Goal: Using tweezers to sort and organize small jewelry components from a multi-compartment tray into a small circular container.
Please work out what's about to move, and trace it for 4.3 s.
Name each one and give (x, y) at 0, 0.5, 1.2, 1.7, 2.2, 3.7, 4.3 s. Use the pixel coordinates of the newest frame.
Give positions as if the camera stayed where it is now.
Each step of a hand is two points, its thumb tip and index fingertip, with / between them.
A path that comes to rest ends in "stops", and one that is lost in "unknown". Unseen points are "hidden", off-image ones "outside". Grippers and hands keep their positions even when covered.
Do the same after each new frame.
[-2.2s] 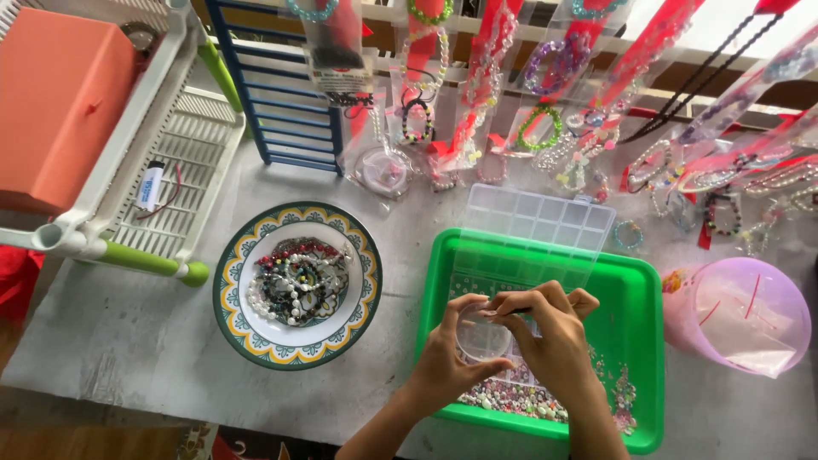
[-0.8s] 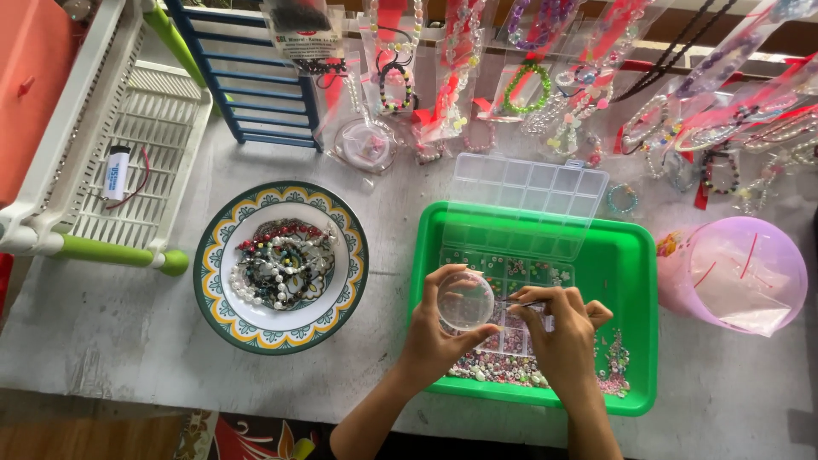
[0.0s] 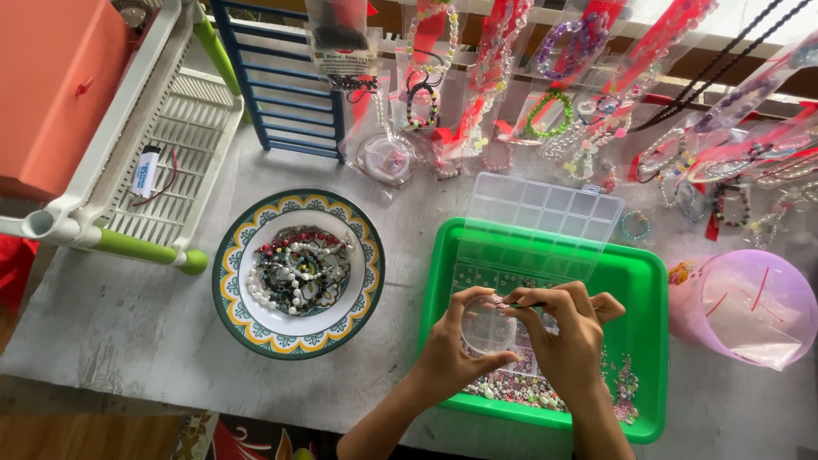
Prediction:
small clear round container: (488, 326) (465, 307) (437, 298) (456, 307) (464, 313) (446, 306) (447, 309)
metal tweezers: (527, 305) (526, 349) (505, 320) (520, 308) (501, 297) (497, 292) (485, 289)
left hand: (514, 361)/(488, 293) (500, 337)/(460, 280) (473, 316)/(431, 270) (489, 332)/(452, 278) (494, 341)/(460, 286) (479, 329)/(438, 278) (478, 329)/(441, 281)
right hand: (509, 302)/(520, 299) (513, 352)/(527, 344) (492, 324)/(501, 321) (509, 297)/(515, 304) (493, 285)/(488, 294) (486, 284)/(491, 286) (470, 282)/(468, 286)

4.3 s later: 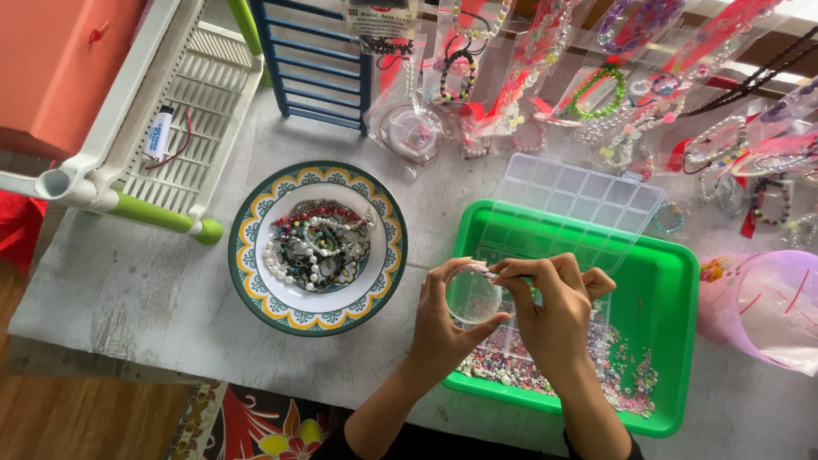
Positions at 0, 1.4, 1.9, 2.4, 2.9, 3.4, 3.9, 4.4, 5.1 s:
small clear round container: (473, 295) (479, 299) (479, 297) (478, 297) (483, 302) (485, 302) (459, 282) (462, 285) (485, 305)
metal tweezers: (516, 277) (515, 282) (555, 336) (574, 305) (514, 326) (517, 330) (532, 307) (552, 300) (533, 298)
left hand: (505, 318)/(468, 266) (509, 321)/(475, 270) (510, 324)/(476, 268) (509, 326)/(473, 268) (511, 329)/(481, 273) (513, 332)/(482, 274) (493, 303)/(450, 255) (496, 308)/(454, 257) (516, 334)/(483, 275)
right hand: (502, 269)/(499, 273) (502, 279)/(510, 277) (543, 334)/(553, 336) (559, 303)/(575, 303) (503, 321)/(500, 321) (511, 322)/(511, 324) (520, 305)/(525, 307) (536, 296)/(543, 299) (519, 287)/(519, 294)

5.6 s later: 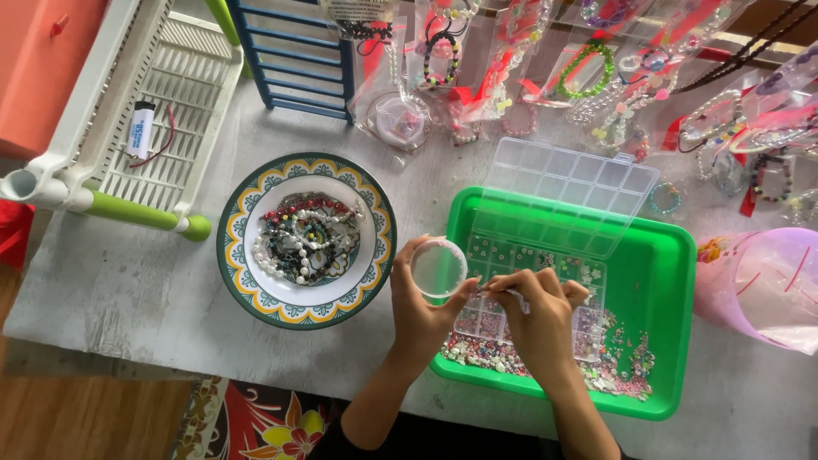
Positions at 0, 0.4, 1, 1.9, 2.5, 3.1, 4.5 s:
small clear round container: (438, 268) (456, 278) (475, 291) (474, 289) (477, 293) stops
metal tweezers: (506, 290) (548, 278) (522, 281) (534, 295) stops
left hand: (474, 283)/(425, 240) (491, 302)/(448, 251) (507, 320)/(473, 261) (504, 315)/(469, 259) (509, 322)/(474, 264) stops
right hand: (492, 290)/(494, 289) (535, 274)/(542, 280) (509, 271)/(503, 278) (522, 290)/(525, 291) (522, 281)/(513, 288) (518, 281)/(512, 286) (526, 280)/(519, 290)

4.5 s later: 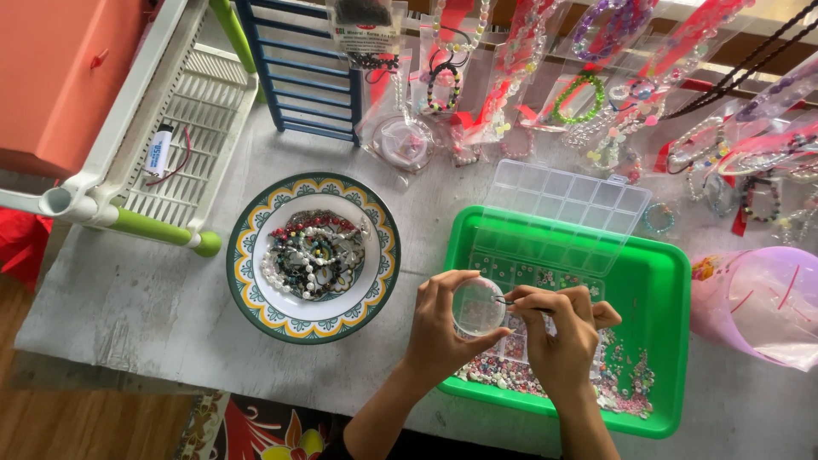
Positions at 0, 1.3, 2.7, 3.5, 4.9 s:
small clear round container: (479, 307) (477, 306) (481, 308) (466, 297) (468, 297)
metal tweezers: (528, 305) (616, 329) (531, 304) (529, 312) (537, 323)
left hand: (510, 334)/(475, 278) (506, 335)/(474, 279) (512, 336)/(479, 281) (498, 320)/(459, 269) (499, 322)/(461, 271)
right hand: (525, 293)/(518, 303) (609, 330)/(613, 335) (521, 299)/(520, 303) (518, 311)/(519, 309) (524, 321)/(526, 320)

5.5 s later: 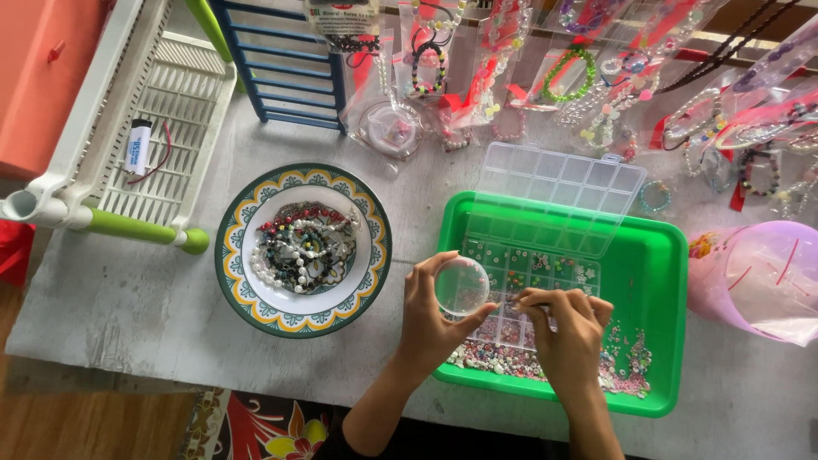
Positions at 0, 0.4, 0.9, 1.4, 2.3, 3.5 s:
small clear round container: (461, 286) (472, 296) stops
metal tweezers: (537, 305) (562, 304) (520, 310) (534, 302) (522, 304) (526, 310)
left hand: (493, 310)/(453, 259) (504, 321)/(468, 268) stops
right hand: (523, 300)/(524, 303) (550, 302)/(558, 303) (500, 315)/(509, 307) (525, 302)/(531, 304) (514, 305)/(518, 302) (519, 309)/(524, 310)

